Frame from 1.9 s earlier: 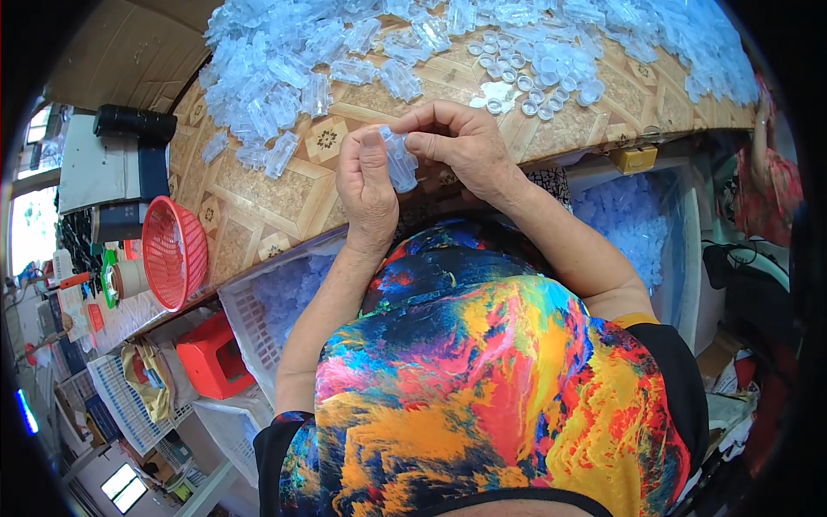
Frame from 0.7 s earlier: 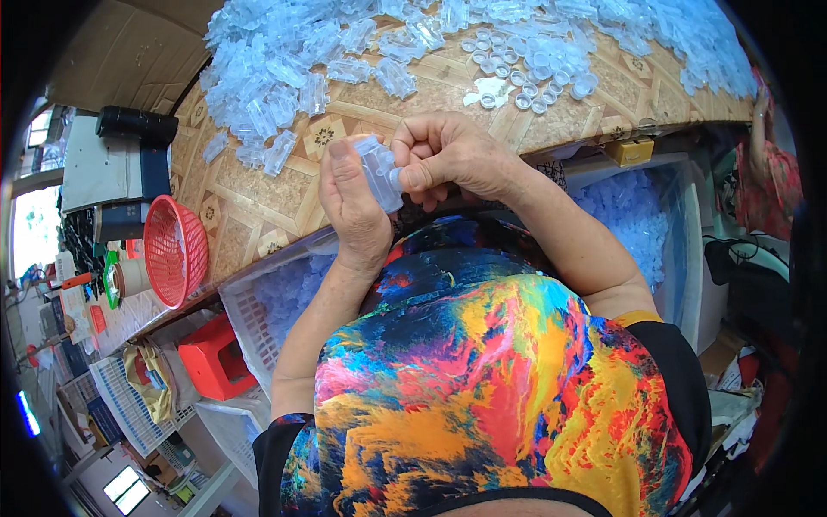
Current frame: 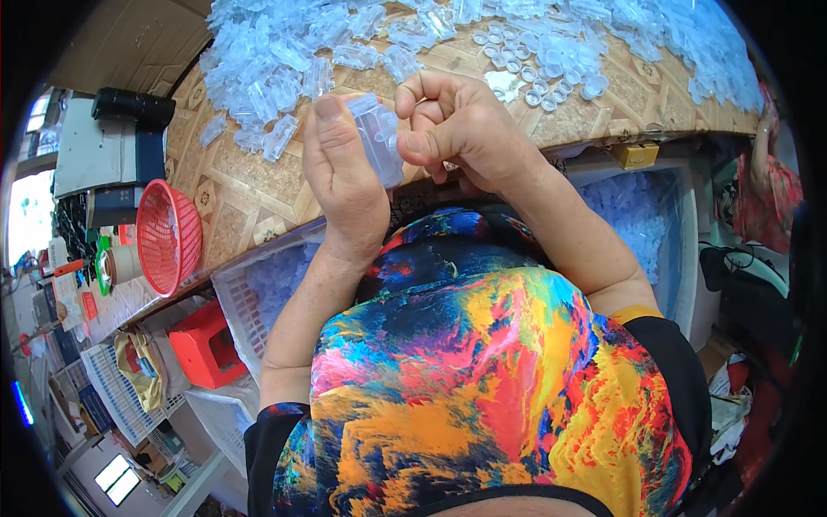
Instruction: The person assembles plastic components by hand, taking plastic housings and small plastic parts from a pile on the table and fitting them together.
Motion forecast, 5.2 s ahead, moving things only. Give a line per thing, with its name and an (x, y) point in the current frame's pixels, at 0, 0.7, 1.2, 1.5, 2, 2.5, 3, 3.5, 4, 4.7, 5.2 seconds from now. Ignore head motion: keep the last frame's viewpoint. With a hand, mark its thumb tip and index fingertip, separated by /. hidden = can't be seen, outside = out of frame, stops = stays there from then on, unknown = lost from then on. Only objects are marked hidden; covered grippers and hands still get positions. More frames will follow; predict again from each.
bunch of clear plastic housings: (377, 140) (370, 156) hidden hidden hidden hidden hidden hidden hidden hidden hidden
left hand: (314, 109)/(363, 104) (336, 130)/(367, 129) (308, 296)/(291, 280) (388, 232)/(388, 202) (410, 140)/(410, 127) (356, 115)/(339, 93) (362, 89)/(354, 63) (338, 71)/(335, 50) (335, 73)/(330, 54) (381, 51)/(375, 33) (372, 68)/(373, 48)
right hand: (391, 145)/(404, 122) (400, 150)/(394, 135) (402, 152)/(397, 139) (408, 143)/(402, 133) (420, 102)/(416, 85) (394, 81)/(383, 63) (384, 85)/(383, 57) (357, 78)/(357, 52) (353, 114)/(349, 96) (406, 66)/(387, 52) (419, 62)/(411, 33)

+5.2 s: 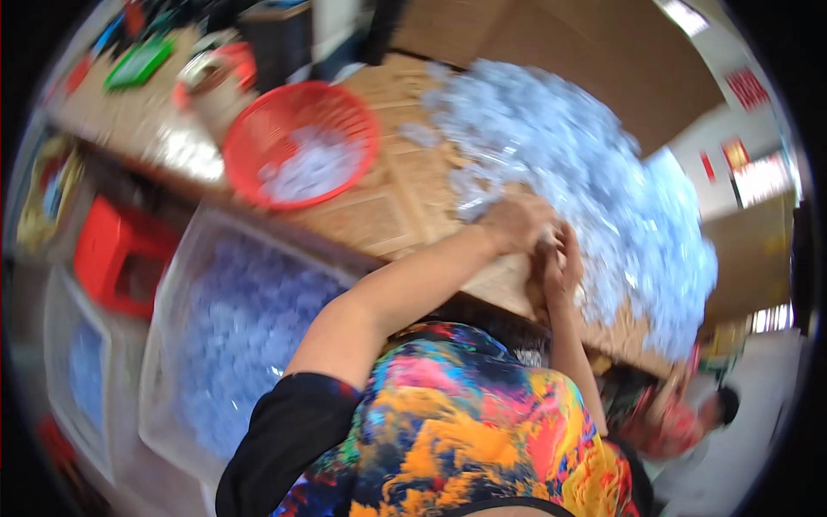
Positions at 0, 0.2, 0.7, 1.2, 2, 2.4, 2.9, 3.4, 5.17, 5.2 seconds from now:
left hand: (540, 227)/(550, 218) (535, 204)/(547, 192) (507, 194)/(515, 176) (498, 186)/(504, 169) (486, 174)/(490, 161) (484, 177)/(488, 158) (464, 187)/(448, 154) (504, 193)/(493, 160) (522, 227)/(525, 207) (522, 228)/(526, 208)
right hand: (552, 245)/(564, 227) (541, 245)/(558, 222) (532, 258)/(541, 244) (626, 279)/(639, 274) (636, 279)/(638, 275) (627, 271)/(626, 269) (634, 277)/(635, 272) (639, 285)/(641, 276) (538, 271)/(545, 261) (540, 272)/(547, 262)

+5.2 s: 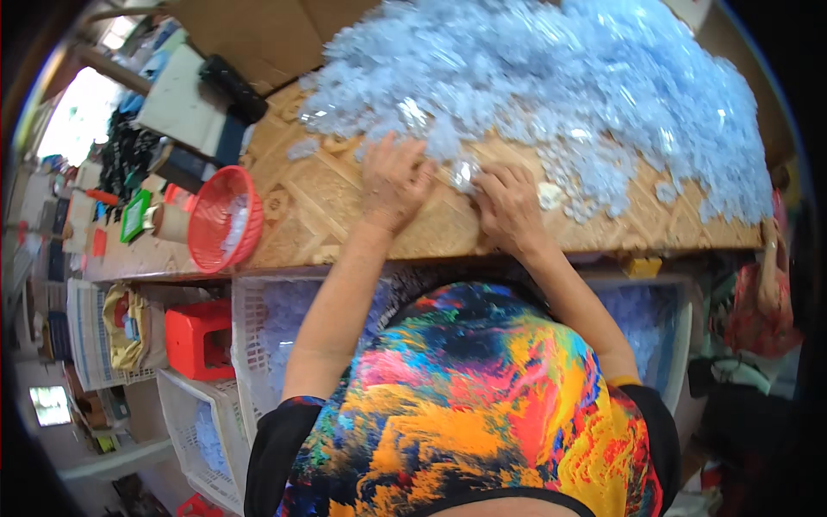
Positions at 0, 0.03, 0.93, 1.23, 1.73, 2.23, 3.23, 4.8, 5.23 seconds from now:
left hand: (431, 166)/(422, 146) (433, 166)/(424, 146) (424, 164)/(422, 147) (425, 165)/(423, 147) (422, 165)/(422, 152) (419, 163)/(420, 154) (421, 163)/(422, 154) (238, 77)/(209, 101) (245, 78)/(223, 95)

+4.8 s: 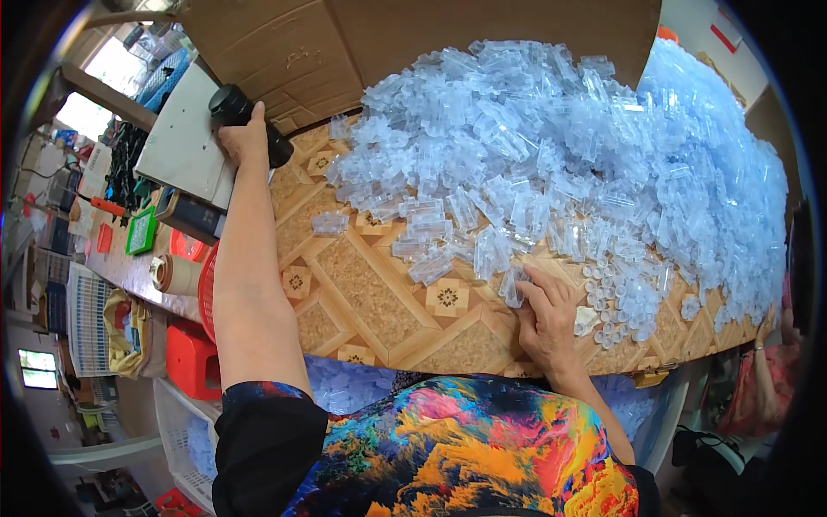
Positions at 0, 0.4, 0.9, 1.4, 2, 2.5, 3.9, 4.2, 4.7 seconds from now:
clear plastic housing: (339, 127) (339, 127) (339, 127) (346, 125) (387, 147) (437, 177) hidden hidden hidden
left hand: (265, 104)/(231, 125) (274, 108)/(247, 122) (283, 124)/(251, 128) (350, 134)/(334, 122) (365, 130)/(366, 130) (447, 174)/(455, 159) (520, 117)/(505, 92) (505, 178)/(506, 145) (351, 178)/(332, 168)
right hand: (528, 305)/(524, 286) (530, 303)/(526, 283) (529, 299)/(526, 281) (527, 303)/(524, 283) (525, 302)/(522, 281) (519, 299)/(518, 281) (520, 292)/(519, 277) stops

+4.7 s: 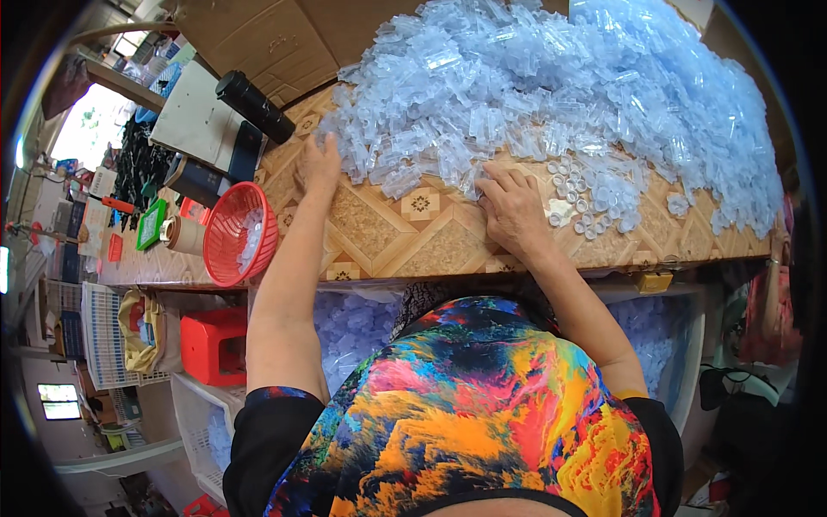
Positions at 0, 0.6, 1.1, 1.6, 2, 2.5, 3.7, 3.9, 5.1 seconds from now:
left hand: (332, 133)/(316, 131) (474, 134)/(468, 104) (465, 136)/(461, 110) (294, 116)/(272, 99) (305, 129)/(285, 116) (420, 67)/(402, 48) (446, 89)/(440, 72) (446, 87)/(442, 78) (484, 219)/(486, 201)
right hand: (488, 200)/(482, 184) (492, 200)/(485, 184) (490, 200)/(483, 184) (492, 202)/(483, 186) (492, 202)/(485, 186) (489, 201)/(483, 186) (485, 198)/(480, 186) (485, 198)/(480, 183) (513, 199)/(505, 192)

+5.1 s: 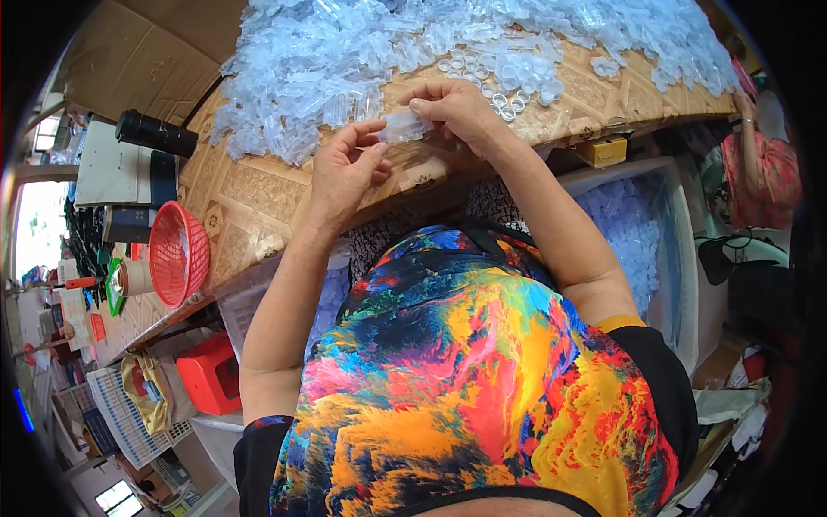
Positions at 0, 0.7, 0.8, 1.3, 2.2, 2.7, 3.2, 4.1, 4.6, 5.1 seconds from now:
clear plastic housing: (402, 127) (405, 143) (405, 142) (415, 137) (405, 128) (403, 129) (429, 117) (420, 99) (438, 106) (395, 92)
clear plastic housing: hidden hidden hidden hidden hidden (437, 109) (434, 107) (423, 88) (446, 92) (421, 89)
left hand: (382, 142)/(381, 125) (385, 164)/(405, 129) (387, 165)/(414, 129) (396, 155)/(432, 119) (410, 154)/(399, 109) (411, 152)/(393, 109) (426, 145)/(412, 109) (426, 118)/(416, 79) (444, 128)/(438, 78) (414, 124)/(382, 61)
right hand: (409, 112)/(400, 109) (566, 58)/(564, 48) (564, 71)/(565, 61) (563, 59)/(563, 49) (569, 58)/(561, 50) (472, 118)/(456, 108) (452, 126)/(445, 114) (427, 125)/(422, 66) (447, 133)/(440, 72) (423, 130)/(419, 57)

